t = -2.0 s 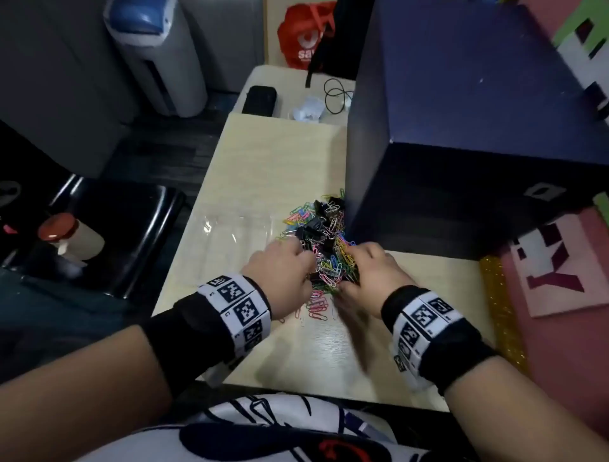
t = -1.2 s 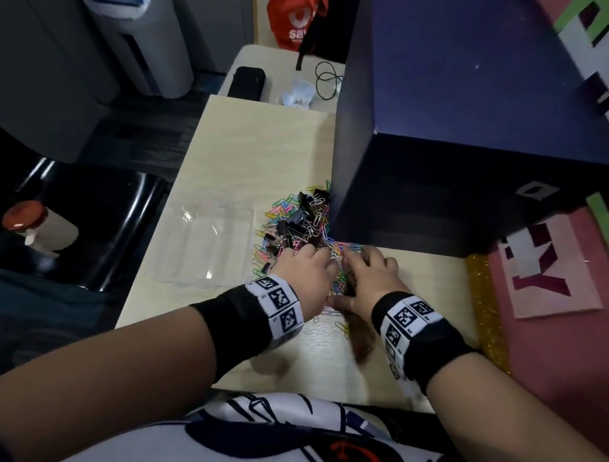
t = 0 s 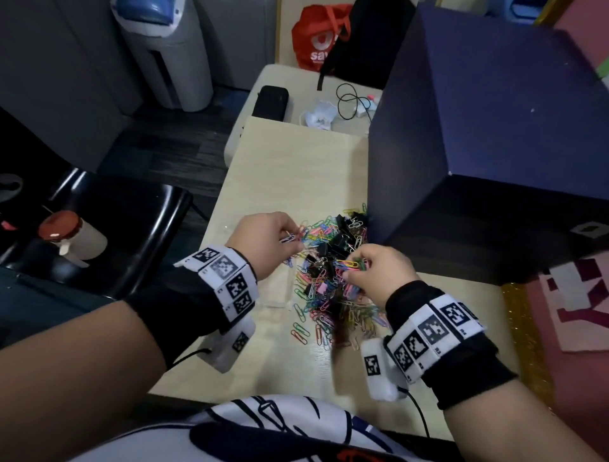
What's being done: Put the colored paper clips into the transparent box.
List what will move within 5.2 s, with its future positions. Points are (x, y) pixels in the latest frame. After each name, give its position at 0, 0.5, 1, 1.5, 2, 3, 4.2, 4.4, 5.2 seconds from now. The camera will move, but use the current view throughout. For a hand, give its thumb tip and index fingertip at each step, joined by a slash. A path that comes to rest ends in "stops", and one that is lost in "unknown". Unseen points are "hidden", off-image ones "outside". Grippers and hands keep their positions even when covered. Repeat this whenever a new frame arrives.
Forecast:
bunch of colored paper clips: (322, 259) (279, 259) (279, 259) (279, 259) (279, 259) hidden hidden hidden hidden
bunch of colored paper clips: hidden hidden (376, 318) (376, 318) (375, 311) (327, 272) hidden hidden hidden
black binder clip: hidden hidden hidden hidden hidden hidden hidden (382, 292) (394, 279)
left hand: (303, 240)/(297, 230) (257, 249)/(258, 239) (262, 247)/(263, 228) (330, 342)/(350, 308) (333, 313)/(343, 305) (309, 256)/(293, 254) (297, 272)/(308, 268) (318, 303)/(330, 295) (342, 330)/(353, 290)
right hand: (345, 270)/(347, 263) (295, 241)/(299, 235) (408, 298)/(412, 281) (405, 360)/(424, 314) (375, 326)/(396, 296) (343, 284)/(348, 271) (342, 303)/(342, 274) (380, 299)/(386, 285) (390, 369)/(391, 364)

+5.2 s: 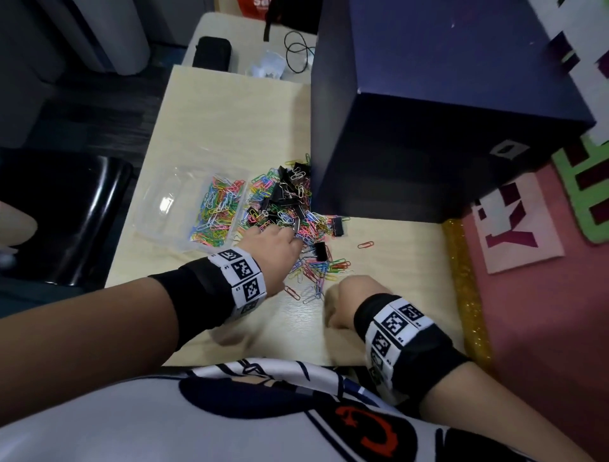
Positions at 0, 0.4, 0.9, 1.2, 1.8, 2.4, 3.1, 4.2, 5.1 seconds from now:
bunch of colored paper clips: hidden hidden hidden hidden hidden (311, 254) (282, 223) (216, 202) hidden
black binder clip: (321, 251) (321, 251) (335, 256) (352, 248) hidden hidden (360, 233) stops
black binder clip: (338, 227) (338, 227) (338, 227) (338, 227) (341, 233) (387, 241) stops
left hand: (286, 281)/(296, 240) (286, 266)/(300, 245) (279, 261)/(300, 241) (285, 258)/(307, 238) (281, 259)/(294, 254) (293, 256)/(292, 253) (272, 223)/(277, 214) (188, 218)/(192, 201) (252, 263)/(272, 254)
right hand: (334, 311)/(337, 307) (366, 262)/(360, 243) (325, 261)/(330, 241) (337, 250)/(347, 243) (343, 240)/(336, 221) (322, 242)/(327, 214) (318, 268)/(312, 256) (229, 181)/(239, 173) (333, 273)/(324, 256)

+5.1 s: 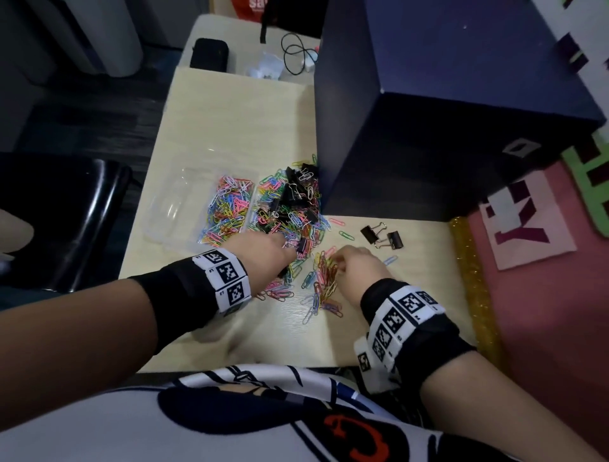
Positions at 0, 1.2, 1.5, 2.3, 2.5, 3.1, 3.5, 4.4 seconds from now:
black binder clip: hidden (284, 217) (324, 228) (399, 223) stops
black binder clip: hidden hidden hidden (303, 245) (311, 245) (387, 227) (389, 234) (389, 234)
small pink binder clip: hidden hidden hidden hidden hidden hidden (323, 254) (388, 221)
left hand: (264, 265)/(284, 255) (286, 215)/(282, 207) (327, 226)/(327, 218) (278, 251)/(279, 244) (289, 256)/(285, 244) (301, 247)/(298, 236) (325, 259)/(321, 240) (270, 279)/(274, 247)
right hand: (346, 273)/(335, 256) (348, 257)/(327, 227) (341, 247)/(339, 226) (303, 250)/(298, 230) (307, 252)/(308, 234) (380, 232)/(388, 213) (328, 247)/(329, 254) (316, 264)/(307, 242)

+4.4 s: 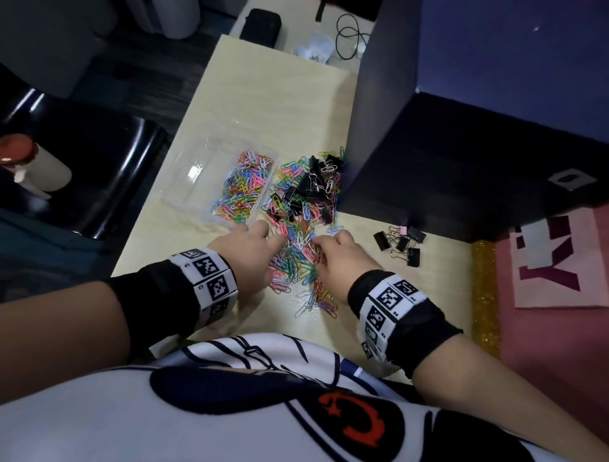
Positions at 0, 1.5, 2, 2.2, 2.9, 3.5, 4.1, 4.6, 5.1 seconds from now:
bunch of colored paper clips: hidden hidden hidden hidden (313, 277) (305, 258) (303, 254) (294, 211) (234, 184)
small dark binder clip: hidden (336, 226) (338, 238) (339, 238) (368, 233) stops
left hand: (271, 265)/(282, 234) (272, 241)/(284, 234) (271, 240)/(283, 234) (269, 237)/(277, 230) (323, 241)/(339, 217) (274, 267)/(290, 226) (290, 254)/(292, 234) (280, 203)/(274, 184) (220, 193)/(217, 170)
right hand: (320, 259)/(315, 236) (345, 247)/(342, 229) (343, 242)/(341, 227) (339, 236)/(339, 231) (360, 252)/(376, 232) (315, 273)/(337, 233) (324, 262)/(315, 245) (320, 228)/(319, 217) (247, 183)/(243, 163)

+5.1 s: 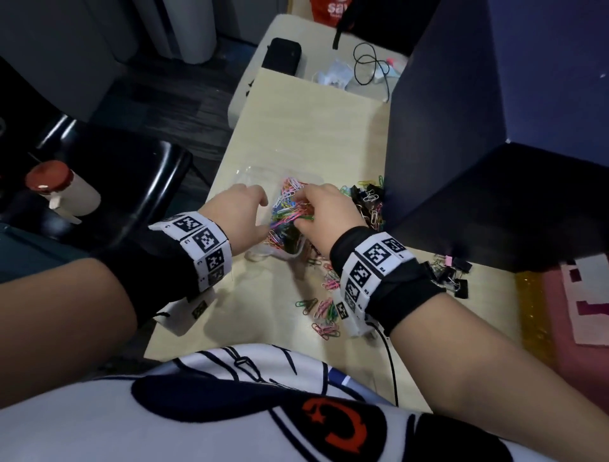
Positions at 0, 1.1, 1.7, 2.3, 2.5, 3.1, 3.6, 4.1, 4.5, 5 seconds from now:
bunch of colored paper clips: hidden (349, 299) (358, 296) (348, 292) (350, 286) (348, 231) (298, 204) hidden hidden hidden
left hand: (271, 225)/(266, 202) (337, 293)/(348, 273) (343, 306)/(353, 274) (336, 295)/(334, 270) (338, 288)/(334, 270) (312, 231)/(309, 225) (295, 241)/(296, 215) (289, 254)/(295, 222) (303, 305)/(329, 276) (321, 294)/(331, 268)
right hand: (301, 216)/(295, 196) (370, 278)/(346, 243) (392, 288)/(366, 252) (353, 305)/(351, 278) (372, 290)/(354, 272) (346, 232)/(344, 226) (321, 212)/(304, 190) (331, 216)/(310, 196) (377, 267)/(385, 250) (366, 301)/(368, 274)

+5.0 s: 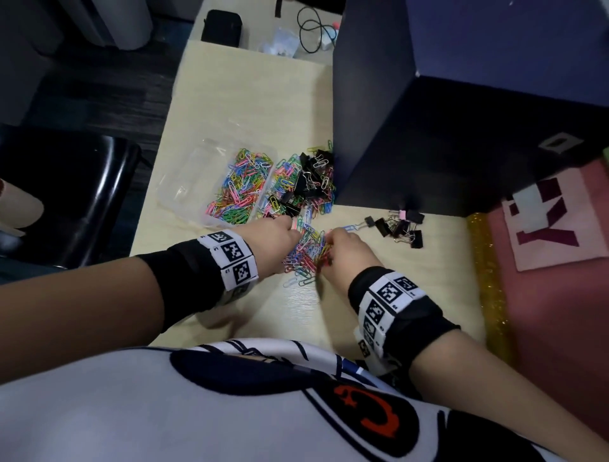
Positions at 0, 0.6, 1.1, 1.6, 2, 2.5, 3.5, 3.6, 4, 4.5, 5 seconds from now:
bunch of colored paper clips: (309, 253) (295, 248) (284, 206) (242, 177) hidden hidden hidden hidden hidden hidden hidden
bunch of colored paper clips: hidden hidden hidden hidden hidden (320, 266) (320, 266) (320, 266) (314, 266) (312, 264) (317, 217)
small black binder clip: hidden hidden hidden hidden (292, 226) (337, 234) (361, 220) (364, 219) (374, 213) (374, 213) hidden
left hand: (281, 265)/(289, 239) (284, 250)/(283, 238) (268, 207)/(264, 193) (229, 200)/(231, 184) (251, 223)/(241, 218) (245, 229)/(244, 206) (271, 253)/(277, 252) (272, 252)/(279, 251) (285, 267)/(288, 250) (281, 252)/(283, 251) (277, 237)/(276, 235)
right hand: (326, 265)/(327, 239) (304, 256)/(302, 237) (303, 213)/(304, 207) (264, 159)/(263, 155) (284, 242)/(288, 227) (331, 236)/(336, 225) (334, 233)/(333, 231) (349, 219)/(348, 218) (321, 258)/(332, 229) (323, 253)/(312, 247) (312, 221)/(308, 219)

